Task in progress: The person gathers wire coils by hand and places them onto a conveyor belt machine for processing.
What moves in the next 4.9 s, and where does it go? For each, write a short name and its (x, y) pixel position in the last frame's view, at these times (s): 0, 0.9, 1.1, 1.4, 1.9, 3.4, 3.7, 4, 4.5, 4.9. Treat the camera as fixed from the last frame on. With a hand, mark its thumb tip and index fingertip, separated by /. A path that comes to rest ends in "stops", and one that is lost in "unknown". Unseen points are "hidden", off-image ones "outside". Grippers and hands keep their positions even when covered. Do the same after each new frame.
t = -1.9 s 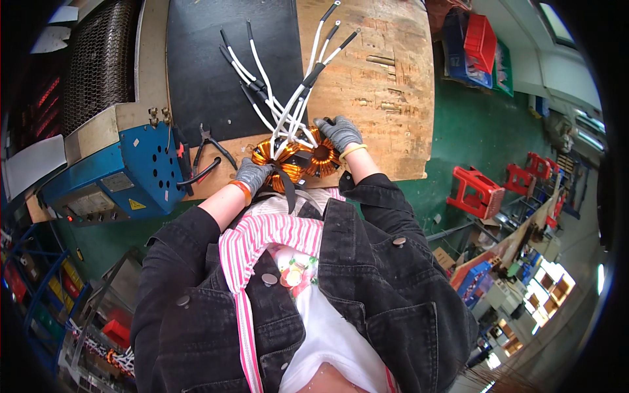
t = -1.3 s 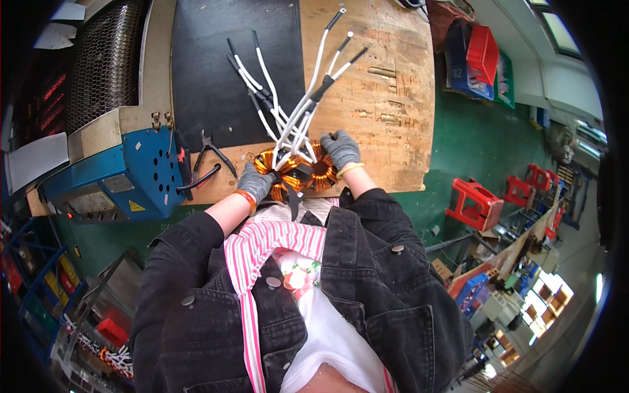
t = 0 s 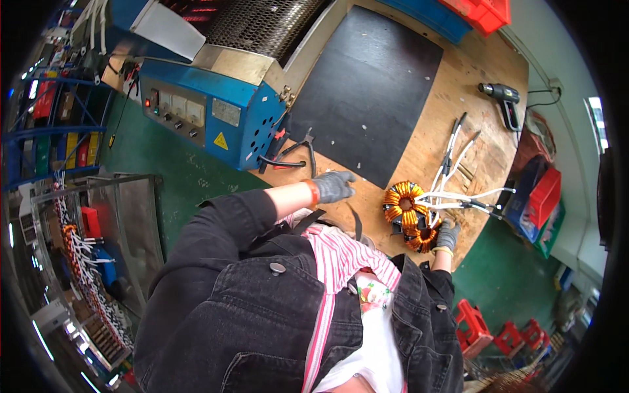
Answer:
left hand: (353, 192)/(351, 179) (246, 199)/(249, 190) (237, 197)/(242, 190) (242, 200)/(245, 193) (267, 209)/(269, 201) (277, 206)/(277, 197) (281, 204)/(280, 195) (283, 204)/(283, 196) (284, 203)/(285, 196) (273, 206)/(275, 198)
right hand: (446, 218)/(456, 222) (440, 217)/(446, 229) (426, 216)/(439, 222) (394, 185)/(413, 181) (396, 188)/(409, 180) (391, 166)/(406, 156) (394, 167)/(407, 158) (392, 164)/(405, 155) (393, 167)/(405, 157) (370, 173)/(381, 160)

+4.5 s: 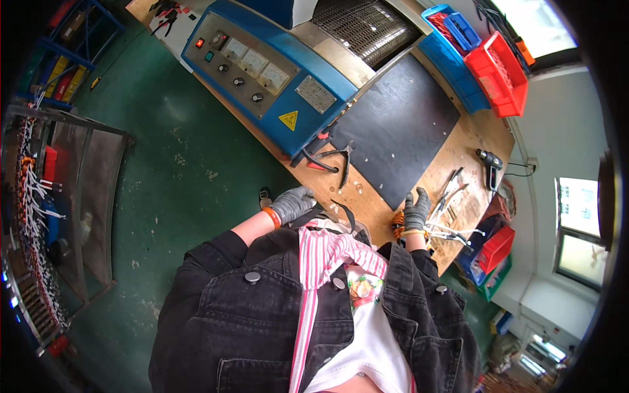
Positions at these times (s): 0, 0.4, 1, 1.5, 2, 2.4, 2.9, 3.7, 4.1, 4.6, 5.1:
left hand: (313, 202)/(311, 195) (297, 202)/(297, 195) (273, 204)/(276, 196) (270, 200)/(273, 193) (270, 196)/(274, 189) (270, 194)/(274, 188) (285, 187)/(289, 182) (304, 198)/(303, 190) stops
right hand: (409, 194)/(419, 188) (393, 194)/(404, 186) (362, 202)/(374, 195) (356, 198)/(368, 190) (356, 199)/(366, 192) (360, 199)/(371, 195) (398, 216)/(410, 214) (399, 197)/(409, 192) stops

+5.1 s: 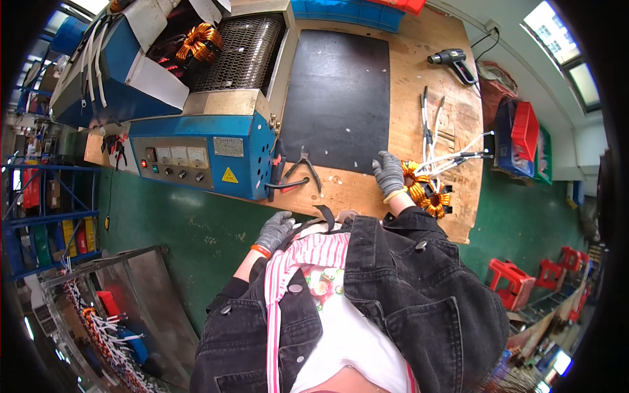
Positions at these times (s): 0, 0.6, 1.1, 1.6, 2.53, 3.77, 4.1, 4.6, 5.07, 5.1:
left hand: (292, 221)/(289, 214) (292, 221)/(289, 215) (292, 221)/(289, 215) (293, 222)/(291, 215) (293, 223)/(290, 216) (293, 225)/(291, 218) (293, 226)/(291, 219) (295, 230)/(291, 224) (286, 210)/(285, 202) (284, 207)/(283, 199)

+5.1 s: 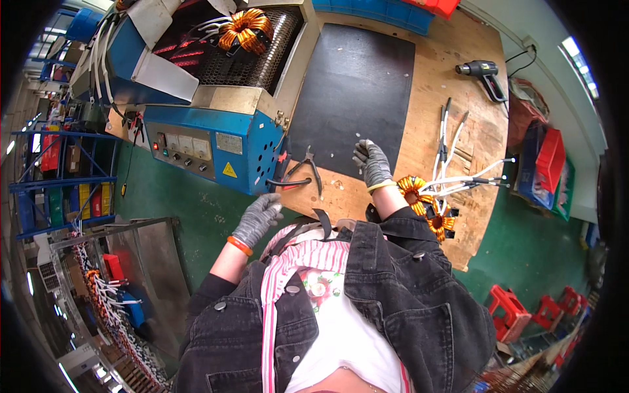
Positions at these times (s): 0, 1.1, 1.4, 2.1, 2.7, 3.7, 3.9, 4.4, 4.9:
copper coil assembly with white leads: (245, 31) (266, 40) (276, 41) (288, 60) (370, 135) (352, 181) stops
left hand: (278, 207)/(280, 199) (242, 51)/(228, 56) (250, 47)/(244, 54) (272, 55)/(262, 73) (364, 158)/(339, 119) (344, 178)/(333, 157) (342, 185)/(333, 162) (344, 190)/(333, 165) (343, 191)/(329, 165)
right hand: (367, 140)/(361, 141) (290, 21)/(284, 33) (296, 18)/(278, 26) (308, 25)/(294, 32) (426, 115)/(394, 103) (391, 172)/(375, 168) (390, 178)/(376, 175) (380, 175)/(390, 176) (378, 97)/(387, 95)

